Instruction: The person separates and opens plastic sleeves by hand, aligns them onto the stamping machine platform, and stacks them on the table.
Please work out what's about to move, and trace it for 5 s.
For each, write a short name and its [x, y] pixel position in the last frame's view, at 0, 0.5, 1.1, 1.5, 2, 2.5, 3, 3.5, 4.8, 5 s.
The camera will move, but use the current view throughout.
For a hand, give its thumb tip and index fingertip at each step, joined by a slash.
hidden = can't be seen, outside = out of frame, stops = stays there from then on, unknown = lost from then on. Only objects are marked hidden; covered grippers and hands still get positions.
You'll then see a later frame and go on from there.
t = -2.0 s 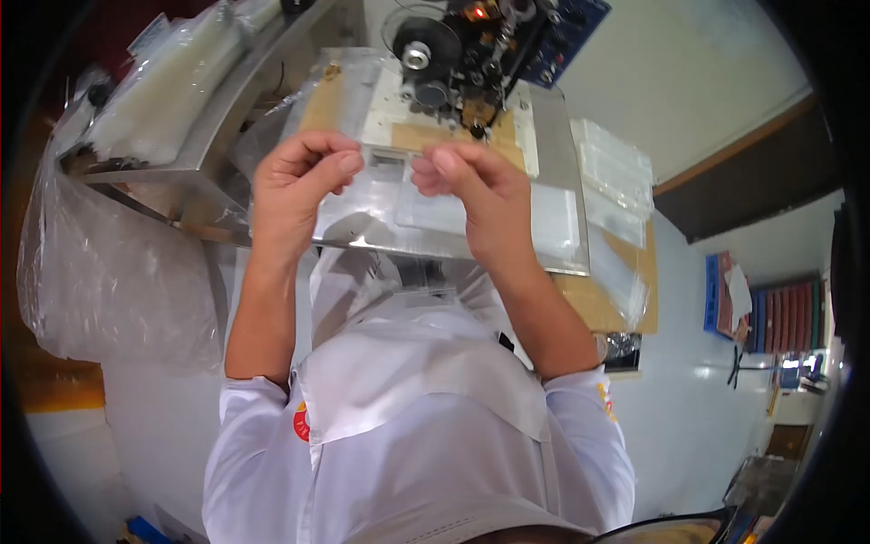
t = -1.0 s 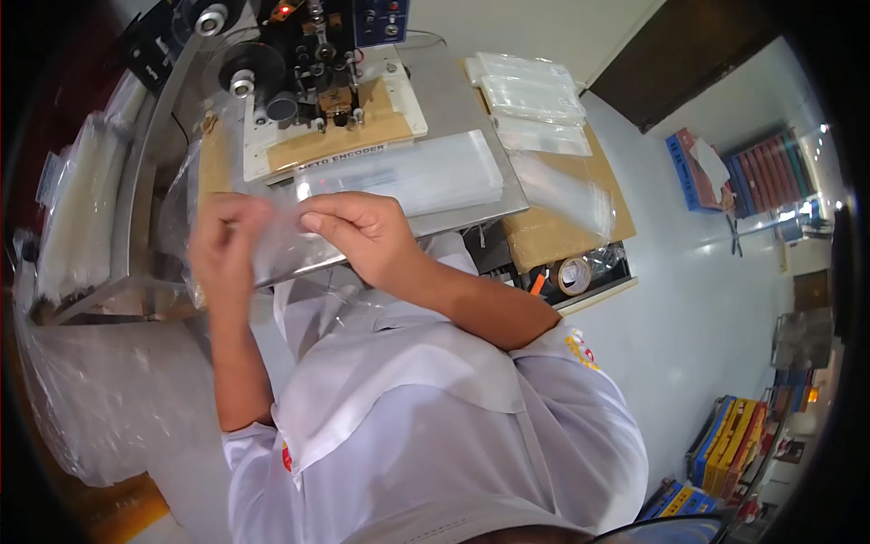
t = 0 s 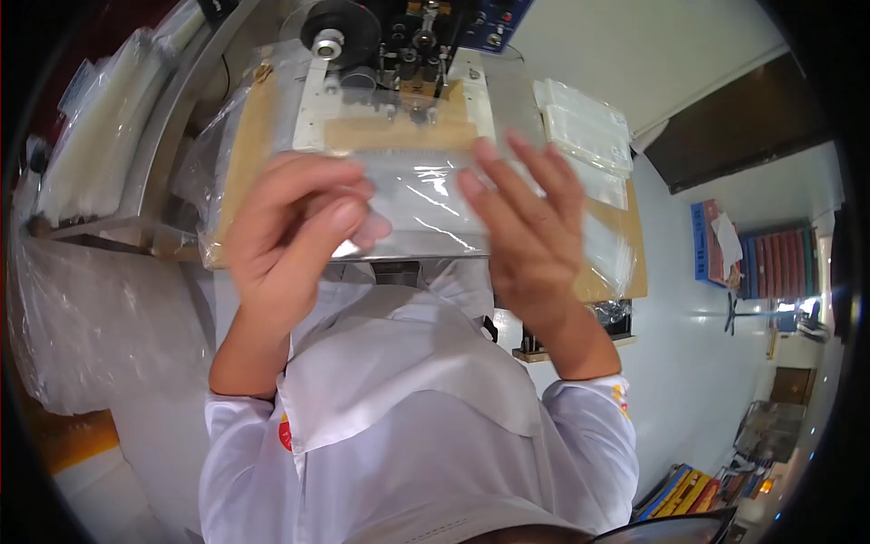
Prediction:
clear plastic sleeve: [419, 190] [431, 168] [438, 145] [550, 133] [585, 232] [613, 243] hidden hidden hidden hidden
clear plastic sleeve: hidden hidden hidden hidden [472, 195] [461, 203] [357, 237] [358, 284] [316, 272] [350, 293]
left hand: [346, 212]/[349, 164] [384, 181]/[391, 155] [396, 161]/[402, 137] [391, 196]/[397, 154] [378, 223]/[396, 197] [359, 229]/[371, 223] [306, 243]/[322, 237] [348, 272]/[350, 256] [298, 269]/[293, 255] [345, 270]/[342, 265]
right hand: [494, 209]/[465, 170] [503, 161]/[464, 139] [492, 136]/[462, 119] [566, 143]/[546, 118] [570, 228]/[575, 215] [620, 185]/[622, 169] [397, 217]/[385, 197] [354, 244]/[347, 226] [369, 288]/[349, 276] [377, 286]/[363, 266]

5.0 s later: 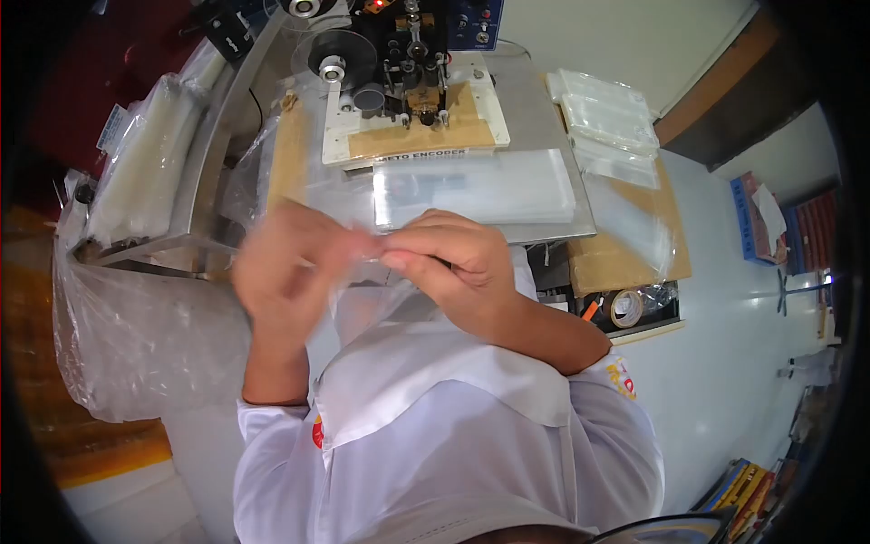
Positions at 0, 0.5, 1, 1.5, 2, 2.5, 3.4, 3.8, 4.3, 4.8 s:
clear plastic sleeve: [367, 269] [398, 339] [416, 182] [452, 151] [444, 146] [446, 134] [620, 210] [624, 211] hidden hidden
clear plastic sleeve: hidden hidden hidden hidden hidden hidden [469, 194] [469, 194] [346, 232] [350, 283]
left hand: [356, 245]/[352, 240] [369, 397]/[363, 359] [358, 221]/[333, 141] [418, 182]/[424, 160] [410, 171]/[412, 146] [409, 161]/[414, 137] [373, 200]/[358, 174] [353, 198]/[353, 177] [275, 235]/[272, 225] [317, 301]/[310, 302]
right hand: [391, 263]/[378, 246] [420, 349]/[406, 308] [462, 209]/[452, 173] [516, 166]/[471, 150] [512, 146]/[474, 131] [503, 128]/[469, 116] [639, 205]/[632, 187] [632, 187]/[642, 172] [372, 226]/[360, 210] [349, 262]/[337, 255]

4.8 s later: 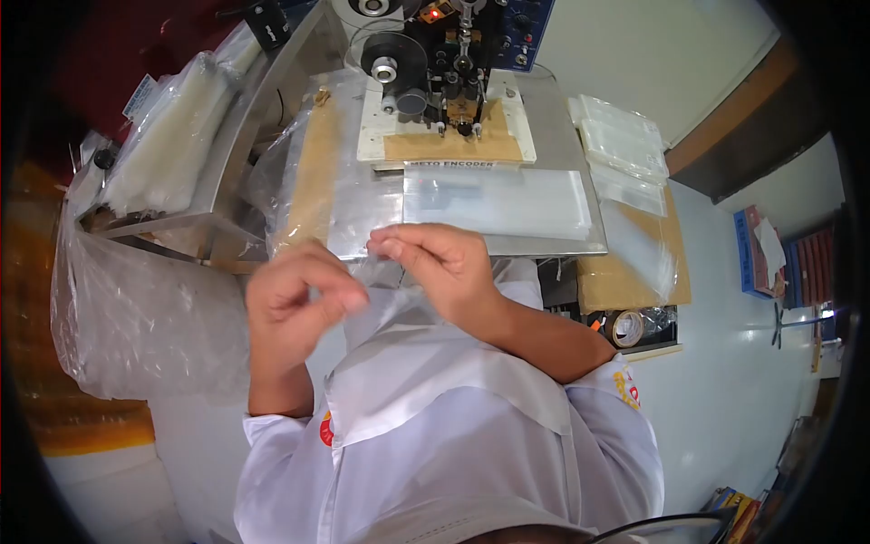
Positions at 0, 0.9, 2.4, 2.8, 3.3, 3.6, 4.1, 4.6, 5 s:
clear plastic sleeve: [374, 279] [373, 243] [399, 251] [399, 254] [403, 284] [404, 289] [406, 292] [371, 223] [387, 279]
left hand: [359, 287]/[351, 287] [348, 216]/[344, 207] [384, 229]/[375, 222] [375, 219]/[369, 219] [392, 244]/[386, 237] [395, 255]/[389, 247] [398, 259]/[388, 251] [343, 189]/[331, 150] [380, 263]/[378, 246]
right hand: [390, 254]/[377, 246] [411, 220]/[390, 218] [409, 229]/[401, 228] [422, 216]/[399, 225] [411, 237]/[392, 261] [418, 248]/[390, 265] [414, 260]/[392, 265] [410, 232]/[391, 233] [415, 263]/[416, 257]

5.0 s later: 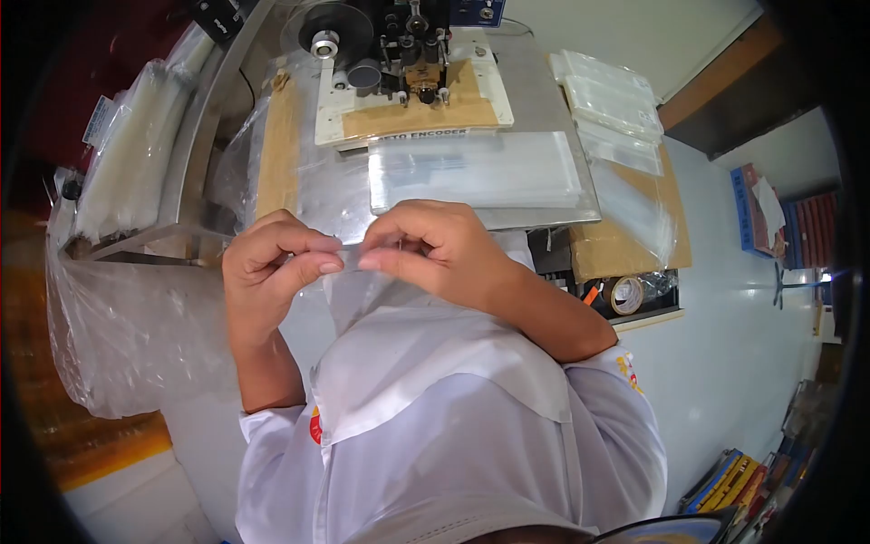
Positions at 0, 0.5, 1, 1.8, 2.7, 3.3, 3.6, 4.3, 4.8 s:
clear plastic sleeve: [351, 275] [382, 180] [438, 137] [431, 114] [654, 129] [636, 201] hidden hidden hidden
clear plastic sleeve: hidden hidden hidden hidden [512, 165] [512, 165] [474, 175] [373, 200] [445, 201]
left hand: [335, 263]/[330, 245] [326, 165]/[334, 145] [425, 126]/[426, 122] [418, 141]/[412, 122] [397, 207]/[409, 180] [390, 193]/[402, 180] [384, 206]/[394, 196] [316, 212]/[316, 199] [352, 239]/[354, 228]
right hand: [374, 258]/[375, 251] [424, 237]/[396, 171] [495, 173]/[455, 132] [486, 133]/[453, 92] [670, 114]/[663, 85] [633, 158]/[645, 140] [488, 197]/[487, 153] [416, 195]/[411, 187] [472, 215]/[453, 193]

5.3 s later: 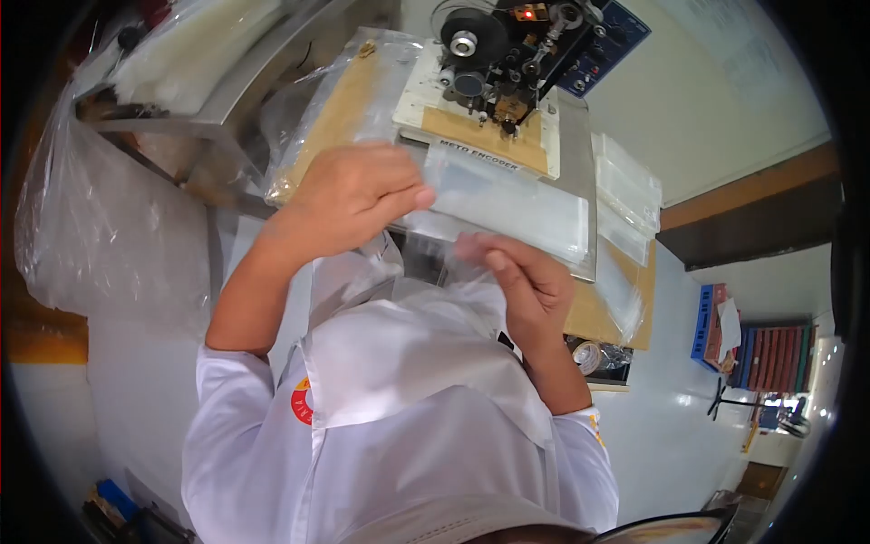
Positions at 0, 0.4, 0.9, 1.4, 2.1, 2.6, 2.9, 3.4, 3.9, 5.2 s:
clear plastic sleeve: [438, 238] [428, 250] [419, 248] [452, 250] [428, 226] [434, 250] [432, 247] [464, 227] [480, 197] [484, 204]
left hand: [417, 203]/[397, 204] [408, 223]/[393, 224] [420, 197]/[419, 195] [452, 233]/[457, 224] [419, 208]/[412, 199] [435, 210]/[432, 203] [439, 210]/[437, 202] [454, 198]/[468, 168] [464, 195]/[485, 122] [468, 172]/[484, 163]
right hand: [492, 254]/[478, 246] [481, 243]/[465, 234] [451, 251]/[438, 240] [467, 220]/[453, 209] [465, 220]/[451, 210] [470, 210]/[447, 236] [463, 223]/[442, 236] [478, 218]/[474, 209] [526, 213]/[533, 216] [513, 214]/[515, 208]

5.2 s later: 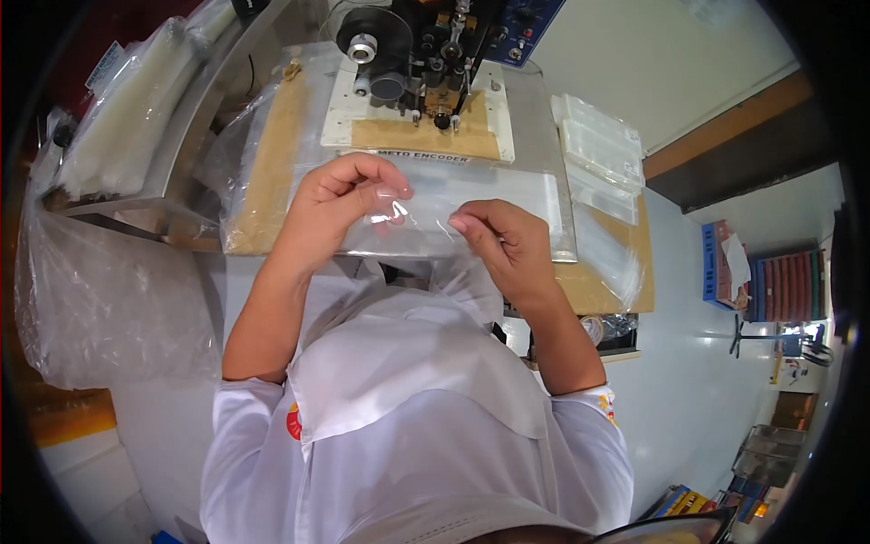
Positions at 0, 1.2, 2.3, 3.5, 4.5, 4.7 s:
clear plastic sleeve: [421, 220] [461, 139] [597, 157] hidden hidden hidden
clear plastic sleeve: hidden hidden [487, 191] [394, 225] [336, 240] [382, 247]
left hand: [390, 195]/[405, 181] [419, 174]/[425, 144] [396, 210]/[403, 170] [346, 257]/[366, 246] [332, 212]/[330, 203] [378, 272]/[375, 270]
right hand: [452, 228]/[458, 216] [483, 117]/[490, 113] [602, 136]/[612, 133] [426, 198]/[421, 169] [373, 249]/[362, 241] [384, 223]/[369, 218]

